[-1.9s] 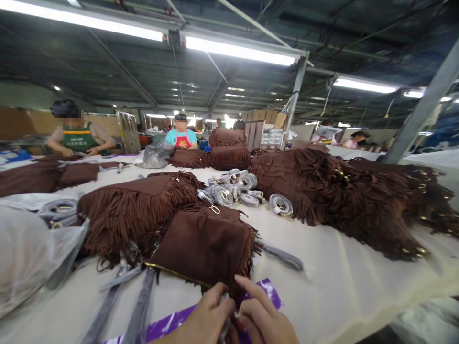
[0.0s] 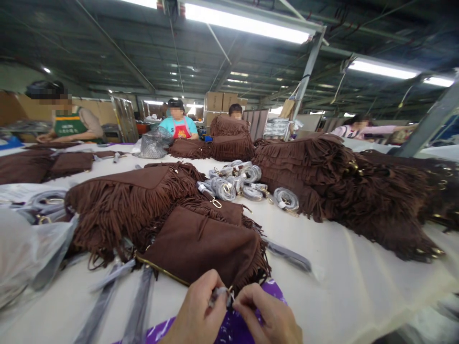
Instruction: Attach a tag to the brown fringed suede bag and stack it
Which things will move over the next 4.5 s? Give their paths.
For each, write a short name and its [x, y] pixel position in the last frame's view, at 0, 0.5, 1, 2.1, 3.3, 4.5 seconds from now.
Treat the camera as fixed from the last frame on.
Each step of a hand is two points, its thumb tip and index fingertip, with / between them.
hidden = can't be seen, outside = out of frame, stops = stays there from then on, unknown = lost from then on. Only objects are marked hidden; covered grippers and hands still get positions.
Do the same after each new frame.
plastic-wrapped wrist strap: [219, 297] [221, 301] [226, 314] [230, 302] [229, 300] [239, 306]
short white tie string: hidden [232, 299] hidden [220, 266] [230, 273] [229, 278]
left hand: [224, 290]/[224, 304] [226, 297]/[225, 310] [227, 294]/[227, 304] [233, 275]/[228, 291] [230, 276]/[222, 287] [229, 295]/[230, 302]
right hand: [238, 301]/[240, 312] [239, 295]/[237, 298] [236, 302]/[232, 306] [224, 269]/[224, 277] [226, 264]/[229, 271] [252, 284]/[238, 283]

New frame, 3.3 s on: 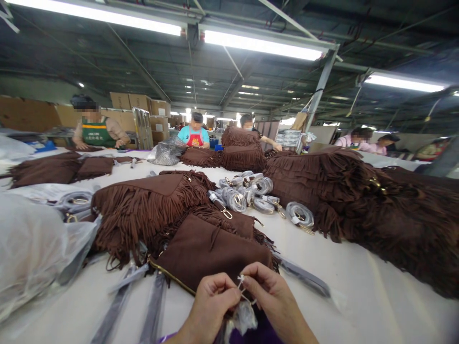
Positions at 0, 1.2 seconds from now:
plastic-wrapped wrist strap: [242, 316] [253, 325]
left hand: [244, 291]/[235, 302] [243, 311]/[244, 319]
right hand: [240, 278]/[242, 285] [265, 303]/[250, 300]

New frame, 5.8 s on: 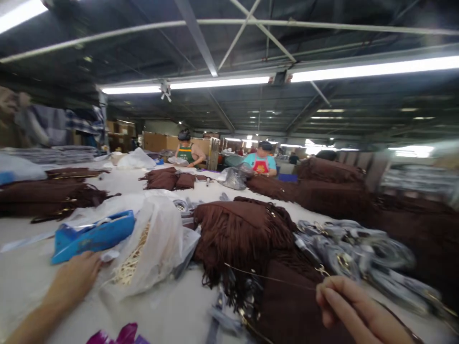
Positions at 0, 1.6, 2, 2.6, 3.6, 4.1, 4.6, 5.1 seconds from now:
brown fringed suede bag: [294, 301] [294, 301] [294, 301] [294, 301] [294, 301] [294, 301] [294, 301] outside
coiled plastic-wrapped strap with gold clasp: hidden [347, 264] [377, 275] outside outside outside outside outside
thin plastic loop fastener: hidden hidden hidden [426, 336] outside outside outside hidden

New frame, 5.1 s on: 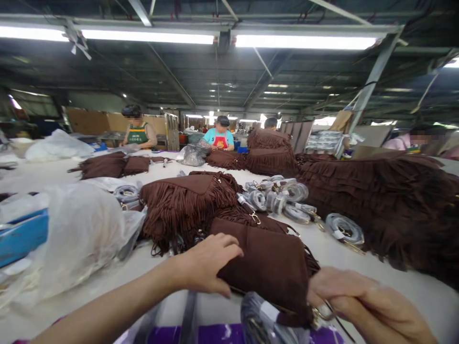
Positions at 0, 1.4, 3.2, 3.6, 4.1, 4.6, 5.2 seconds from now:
brown fringed suede bag: [262, 268] [260, 251] [254, 254] stops
coiled plastic-wrapped strap with gold clasp: [269, 325] hidden [279, 296] stops
thin plastic loop fastener: [344, 330] hidden hidden hidden hidden hidden [296, 260]
left hand: [227, 297]/[242, 262] [218, 244]/[228, 237] [282, 253]/[288, 250] [274, 252]/[285, 251] [273, 258]/[285, 251] [276, 263]/[290, 251] [281, 263]/[289, 253]

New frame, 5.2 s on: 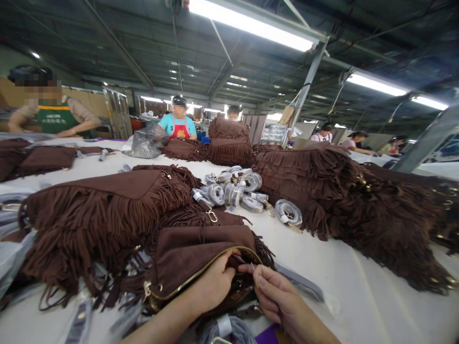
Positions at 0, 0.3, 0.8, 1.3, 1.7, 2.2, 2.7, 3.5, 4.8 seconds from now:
brown fringed suede bag: [206, 261] [203, 262] [203, 263] [204, 262] [205, 259] [204, 261] [193, 263] stops
thin plastic loop fastener: [247, 267] [246, 272] hidden hidden hidden hidden hidden [246, 265] [253, 278]
left hand: [234, 270]/[243, 255] [236, 272]/[244, 257] [231, 263]/[241, 255] [238, 269]/[244, 255] [238, 268]/[237, 258] [236, 269]/[242, 252] [226, 263]/[237, 264] [251, 281]/[256, 301] [247, 272]/[248, 265]
right hand: [255, 275]/[253, 281] [252, 280]/[259, 296] [248, 280]/[252, 295] [245, 275]/[249, 291] [245, 272]/[249, 287] [241, 272]/[244, 286] [245, 288]/[243, 278] [243, 262]/[246, 270] [263, 266]/[255, 266]

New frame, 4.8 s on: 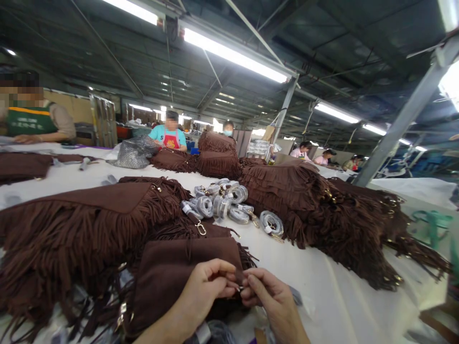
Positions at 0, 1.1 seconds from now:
left hand: [235, 282]/[236, 275] [230, 282]/[231, 295]
right hand: [249, 275]/[242, 276] [244, 287]/[237, 292]

